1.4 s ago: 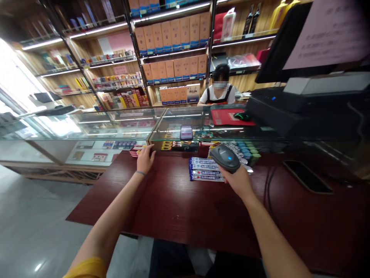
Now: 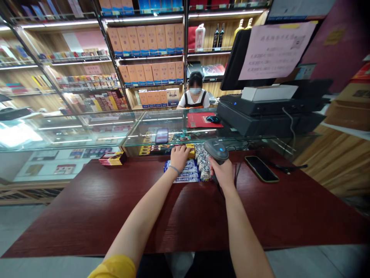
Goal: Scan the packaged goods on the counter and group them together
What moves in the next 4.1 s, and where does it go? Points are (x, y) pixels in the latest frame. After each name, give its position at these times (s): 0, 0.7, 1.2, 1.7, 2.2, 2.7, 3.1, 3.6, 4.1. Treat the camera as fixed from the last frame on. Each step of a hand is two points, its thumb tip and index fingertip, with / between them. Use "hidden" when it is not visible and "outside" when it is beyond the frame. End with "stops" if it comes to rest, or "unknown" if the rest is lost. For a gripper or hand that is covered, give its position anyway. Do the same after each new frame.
black handheld barcode scanner: (216, 150) (206, 154) (185, 165) (175, 174) (176, 172) (179, 169) stops
small yellow and red box: (186, 146) (156, 154) (140, 160) (140, 160) (140, 160) (127, 159) (106, 156) (110, 156) (112, 155)
left hand: (187, 153)/(191, 150) (155, 159)/(152, 154) (137, 163)/(135, 162) (137, 164)/(136, 162) (136, 163)/(135, 163) (123, 160)/(123, 163) (103, 163)/(104, 159) (112, 163)/(117, 159) (117, 161)/(120, 157)
right hand: (208, 157)/(211, 161) (198, 160)/(202, 164) (181, 174)/(184, 165) (175, 184)/(175, 170) (176, 182)/(177, 169) (177, 178)/(179, 167) stops

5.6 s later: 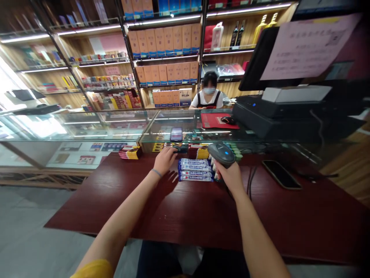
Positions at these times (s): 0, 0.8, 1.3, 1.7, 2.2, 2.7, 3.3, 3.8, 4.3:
black handheld barcode scanner: (222, 154) (231, 151) (228, 151) (222, 154) (190, 170) (189, 172) (194, 167) (197, 167) (197, 167)
small yellow and red box: (200, 147) (201, 147) (195, 147) (169, 150) (160, 157) (160, 156) (152, 154) (123, 150) (129, 150)
left hand: (176, 154)/(178, 152) (200, 154)/(205, 148) (194, 152)/(198, 148) (168, 153)/(165, 150) (160, 158)/(158, 158) (159, 159)/(158, 157) (149, 156)/(148, 156) (123, 154)/(124, 151) (128, 155)/(133, 151)
right hand: (213, 160)/(217, 164) (222, 158)/(225, 162) (220, 158)/(223, 161) (214, 161)/(217, 164) (191, 180)/(192, 168) (190, 181)/(190, 170) (192, 176)/(194, 166) stops

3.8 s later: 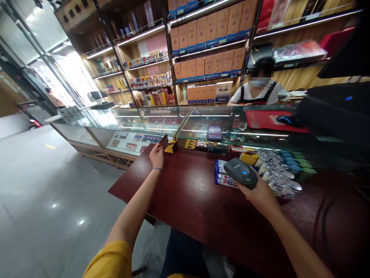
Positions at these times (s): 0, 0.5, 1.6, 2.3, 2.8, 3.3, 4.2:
black handheld barcode scanner: (241, 172) (242, 173) (242, 173) (265, 164) (291, 163) (298, 161) hidden
small yellow and red box: (245, 152) (245, 152) (245, 152) (245, 152) (245, 152) (245, 150) (202, 152)
left hand: (163, 146)/(164, 144) (166, 148)/(170, 145) (169, 149)/(173, 143) (190, 147)/(191, 143) (236, 158)/(242, 151) (247, 160)/(254, 155) (203, 155)/(197, 152)
right hand: (236, 181)/(241, 171) (236, 180)/(241, 172) (238, 181)/(241, 172) (256, 172)/(258, 168) (278, 169)/(282, 174) (283, 168)/(285, 174) unknown

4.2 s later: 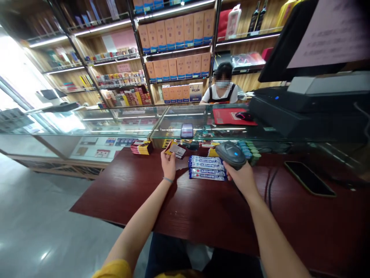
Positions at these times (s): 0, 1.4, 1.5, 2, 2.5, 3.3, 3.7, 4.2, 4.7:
black handheld barcode scanner: hidden (206, 166) (206, 166) (208, 165) (208, 166) (209, 166) (210, 163) (233, 153) (249, 150)
small yellow and red box: (175, 151) (153, 146) (151, 145) (141, 144) stops
left hand: (175, 153)/(170, 151) (152, 150)/(150, 149) (150, 149)/(148, 148) (141, 149)/(144, 148) (145, 151)/(146, 146) (144, 150)/(146, 144) (144, 152)/(146, 143) (173, 154)/(175, 150) (212, 154)/(218, 146)

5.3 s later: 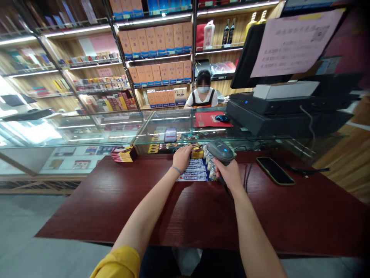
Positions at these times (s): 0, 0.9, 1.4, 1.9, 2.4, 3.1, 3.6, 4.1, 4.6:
black handheld barcode scanner: (221, 151) (182, 174) (180, 177) (183, 173) (185, 171) (187, 171) (187, 171) (194, 162) (212, 153)
small yellow and red box: (193, 148) (146, 159) (146, 160) (138, 157) (120, 147) (123, 151) stops
left hand: (190, 153)/(195, 149) (145, 161)/(142, 165) (144, 162)/(142, 165) (136, 159)/(134, 162) (116, 152)/(118, 148) (122, 156)/(127, 152) (123, 158)/(128, 150) (126, 159)/(128, 148) (170, 160)/(173, 153)
right hand: (212, 159)/(215, 161) (182, 183)/(183, 171) (181, 187)/(180, 174) (183, 182)/(183, 170) (184, 181)/(185, 168) (186, 180)/(187, 168) (186, 180)/(187, 168) (190, 171)/(193, 164) (204, 161)/(208, 164)

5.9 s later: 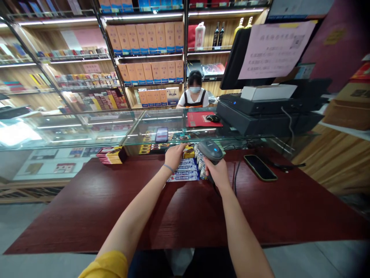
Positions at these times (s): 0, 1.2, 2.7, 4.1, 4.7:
black handheld barcode scanner: (210, 151) (173, 175) (178, 171) (182, 164) (202, 153)
small yellow and red box: (185, 147) (138, 160) (107, 151) (110, 149) (110, 149)
left hand: (182, 151)/(186, 146) (136, 162)/(132, 163) (109, 156)/(115, 152) (121, 156)/(116, 144) (161, 155)/(161, 145)
right hand: (202, 157)/(206, 160) (174, 186)/(174, 172) (177, 181)/(178, 169) (180, 173)/(183, 164) (195, 160)/(198, 160)

